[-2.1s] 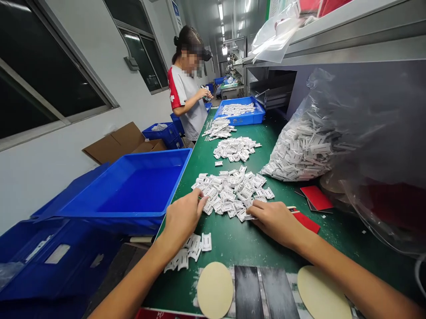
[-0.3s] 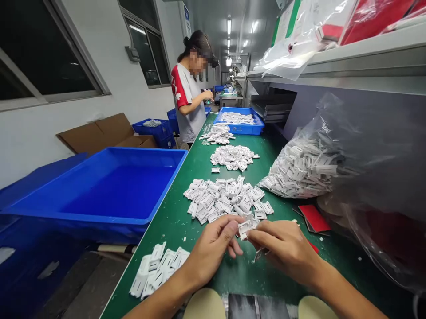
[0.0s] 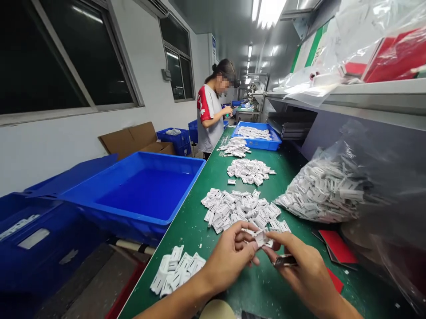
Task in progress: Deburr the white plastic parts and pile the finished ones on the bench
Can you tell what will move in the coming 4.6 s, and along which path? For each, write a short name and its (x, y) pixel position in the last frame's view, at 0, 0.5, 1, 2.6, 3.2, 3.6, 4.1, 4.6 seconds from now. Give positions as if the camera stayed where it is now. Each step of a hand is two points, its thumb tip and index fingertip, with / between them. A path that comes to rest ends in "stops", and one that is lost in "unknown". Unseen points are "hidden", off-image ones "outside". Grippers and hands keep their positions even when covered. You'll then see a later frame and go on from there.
small metal deburring blade: (285, 261) (282, 261) (271, 268) (299, 241) (276, 242) (274, 257) (275, 256) (277, 262)
white slotted plastic part: hidden hidden hidden (278, 235) (261, 237) (262, 252) stops
left hand: (263, 244)/(260, 234) (260, 248)/(257, 247) (255, 250)/(265, 245) (180, 243)/(180, 219) (260, 231)/(260, 229) (267, 243)/(267, 242) stops
right hand: (270, 252)/(265, 238) (265, 252)/(260, 250) (266, 253)/(263, 252) (283, 230)/(278, 247) (267, 253)/(266, 233) (258, 273)/(275, 254) (261, 272)/(286, 267) (262, 264)/(291, 275)

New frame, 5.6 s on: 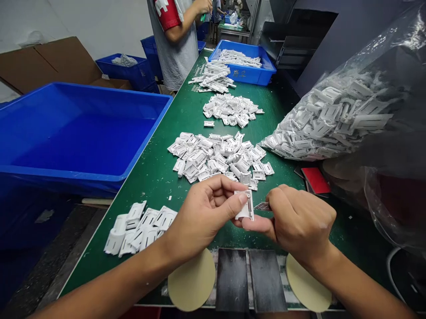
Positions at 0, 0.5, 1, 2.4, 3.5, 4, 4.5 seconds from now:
small metal deburring blade: (262, 206) (263, 214) (265, 210) (271, 194) (264, 209) (271, 219) (294, 180)
white slotted plastic part: (245, 205) (245, 203) (246, 207) (242, 191) (250, 205) (252, 206) hidden
left hand: (250, 193)/(248, 192) (251, 194)/(250, 191) (252, 195)/(250, 194) (245, 186)/(246, 178) (251, 194)/(257, 194) (251, 196)/(257, 196) (163, 145)/(168, 156)
right hand: (243, 220)/(274, 213) (243, 222)/(277, 221) (243, 227)/(276, 216) (258, 198)/(253, 191) (248, 214)/(268, 213) (249, 225)/(274, 219) (274, 173)/(286, 184)

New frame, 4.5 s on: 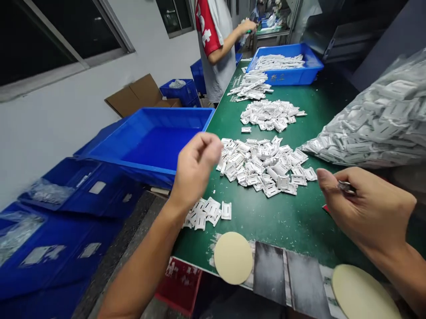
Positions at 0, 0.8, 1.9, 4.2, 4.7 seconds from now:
small metal deburring blade: (345, 186) (305, 197) (317, 213) (328, 220) (313, 188)
white slotted plastic part: hidden hidden hidden (287, 190) (275, 185)
left hand: (221, 148)/(223, 156) (271, 200)/(277, 189) (280, 191)/(283, 188) (185, 193)/(186, 178) (278, 173)/(286, 172)
right hand: (318, 177)/(334, 191) (302, 197)/(299, 192) (286, 201)/(278, 198) (292, 202)/(289, 211) (310, 193)/(296, 176)

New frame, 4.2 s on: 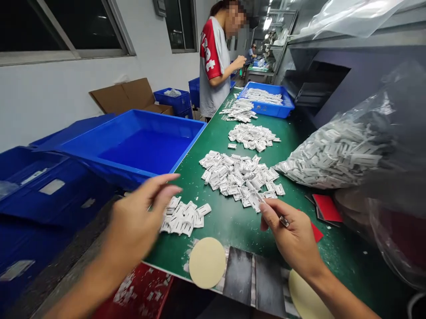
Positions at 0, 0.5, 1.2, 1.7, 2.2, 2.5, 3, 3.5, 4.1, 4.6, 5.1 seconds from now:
small metal deburring blade: (284, 222) (277, 197) (266, 213) (267, 211) (265, 214) (264, 217) (273, 208) (263, 216) (263, 215) (261, 219) (291, 196)
white slotted plastic part: (258, 198) (249, 192) (255, 205) (255, 205) (255, 204) (255, 203) (257, 202) (252, 207) (256, 210) (255, 209) (213, 172)
left hand: (173, 193)/(174, 180) (252, 183)/(259, 184) (259, 197)/(267, 195) (260, 198)/(268, 195) (259, 198)/(267, 195) (259, 197)/(267, 195) (262, 196)/(269, 193) (256, 191)/(258, 210) (257, 193)/(258, 212) (256, 192)/(258, 210) (218, 152)/(218, 164)
right hand: (261, 207)/(258, 216) (274, 201)/(266, 188) (255, 221)/(273, 219) (254, 220)/(276, 220) (254, 219)/(277, 223) (254, 220)/(278, 225) (258, 208)/(265, 227) (253, 228)/(259, 212) (253, 225)/(267, 223) (253, 223)/(272, 227) (275, 196)/(292, 210)

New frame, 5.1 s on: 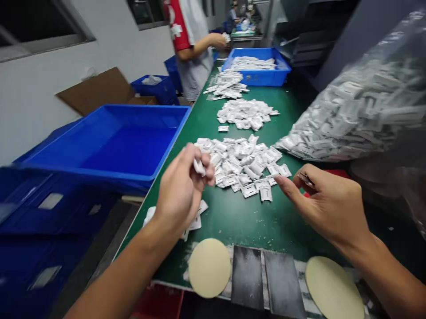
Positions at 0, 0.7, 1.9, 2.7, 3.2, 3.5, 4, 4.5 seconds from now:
small metal deburring blade: (305, 180) (288, 185) (282, 246) (332, 189) (324, 196) (308, 192) (287, 208) (285, 204)
white slotted plastic part: (199, 167) hidden (199, 196) stops
white slotted plastic part: (266, 193) (269, 188) (258, 210) hidden hidden hidden hidden hidden
white slotted plastic part: hidden hidden hidden (303, 176) (296, 187) (263, 185) (276, 204) (274, 203)
left hand: (200, 138)/(204, 155) (212, 199)/(218, 193) (252, 209)/(254, 218) unknown
right hand: (284, 183)/(308, 196) (272, 186)/(286, 199) (264, 218)/(260, 224) (319, 170)/(295, 193) (303, 181)/(285, 202) (284, 196)/(281, 186) (274, 227)/(285, 210) (271, 222)/(290, 209)

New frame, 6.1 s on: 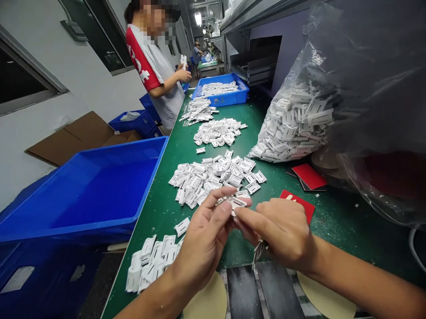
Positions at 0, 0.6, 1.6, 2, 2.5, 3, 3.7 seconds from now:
small metal deburring blade: (258, 251) (249, 216) (246, 220) (245, 225) (246, 224) (256, 201) (244, 206)
white slotted plastic part: (233, 203) (229, 209) (235, 216) (234, 217) (233, 217) (195, 226) hidden
left hand: (228, 198)/(231, 188) (229, 198)/(230, 195) (233, 202)/(233, 201) (232, 201)/(232, 200) (229, 199)/(229, 197) (199, 222)/(205, 226) (225, 208)/(228, 201)
right hand: (241, 222)/(237, 212) (237, 232)/(247, 216) (235, 238)/(260, 223) (233, 238)/(261, 226) (233, 237)/(259, 222) (243, 212)/(262, 203) (253, 202)/(253, 204)

